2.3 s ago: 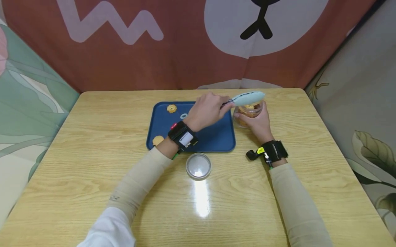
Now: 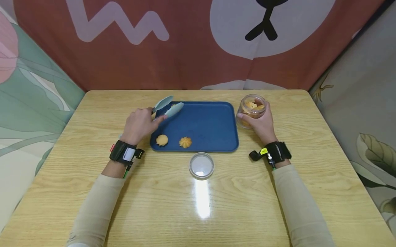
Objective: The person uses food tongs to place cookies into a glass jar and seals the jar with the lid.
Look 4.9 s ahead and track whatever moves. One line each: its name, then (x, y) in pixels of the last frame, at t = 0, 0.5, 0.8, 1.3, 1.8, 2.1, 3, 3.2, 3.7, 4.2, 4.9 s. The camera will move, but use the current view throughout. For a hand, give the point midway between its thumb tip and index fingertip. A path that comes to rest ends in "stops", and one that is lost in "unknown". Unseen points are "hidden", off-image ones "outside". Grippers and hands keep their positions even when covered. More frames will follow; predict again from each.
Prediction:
metal tongs with light blue tips: (154, 115) (157, 116) (157, 116) (157, 115) (157, 115) (158, 114) (175, 110) (182, 108) (206, 101) (223, 103) (226, 102)
small golden swirl cookie: hidden (176, 107) (176, 107) (176, 107) (176, 107) (177, 105) (200, 101) (209, 96) (234, 94) (251, 97) hidden
left hand: (160, 121) (163, 122) (162, 122) (161, 120) (161, 119) (162, 118) (181, 114) (188, 112) (213, 103) (230, 104) (234, 102)

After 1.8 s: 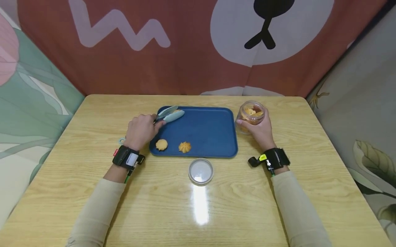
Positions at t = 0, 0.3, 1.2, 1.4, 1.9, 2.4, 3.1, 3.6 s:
metal tongs with light blue tips: (157, 119) (158, 119) (176, 115) (182, 113) (206, 107) (223, 108) (226, 107) (207, 106)
small golden swirl cookie: (176, 112) (177, 110) (201, 106) (210, 102) (234, 100) (250, 103) hidden hidden
left hand: (161, 123) (162, 122) (181, 119) (188, 117) (213, 108) (230, 110) (234, 107) (217, 102)

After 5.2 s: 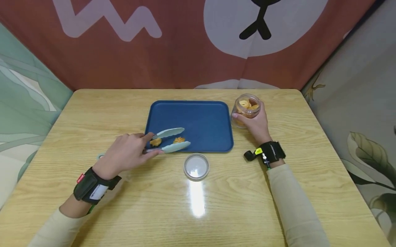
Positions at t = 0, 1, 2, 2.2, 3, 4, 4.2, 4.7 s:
metal tongs with light blue tips: (150, 145) (150, 145) (145, 138) (145, 138) (147, 137) (164, 124) (170, 120) (189, 109)
ridged flower-shaped cookie: (179, 141) (179, 140) (172, 128) (172, 128) (173, 128) (193, 116) (200, 112) (219, 104)
left hand: (159, 145) (160, 145) (154, 137) (154, 138) (154, 137) (171, 126) (178, 122) (197, 110)

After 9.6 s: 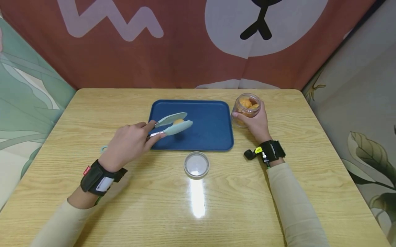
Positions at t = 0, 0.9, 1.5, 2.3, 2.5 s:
metal tongs with light blue tips: (153, 130) (206, 108) (225, 100) (208, 95) (194, 95)
round pale golden cookie: (178, 121) (232, 102) (237, 101) (244, 100) (244, 100)
left hand: (161, 132) (215, 109) (233, 101) (219, 92) (202, 93)

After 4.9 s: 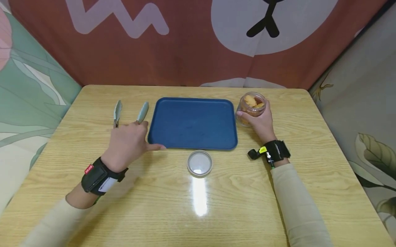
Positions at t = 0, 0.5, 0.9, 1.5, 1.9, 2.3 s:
round white jar lid: (200, 163) (200, 163) (203, 164) (202, 162) (200, 143) (201, 133)
left hand: (154, 146) (205, 165) (211, 167) (210, 163) (208, 147) (202, 143)

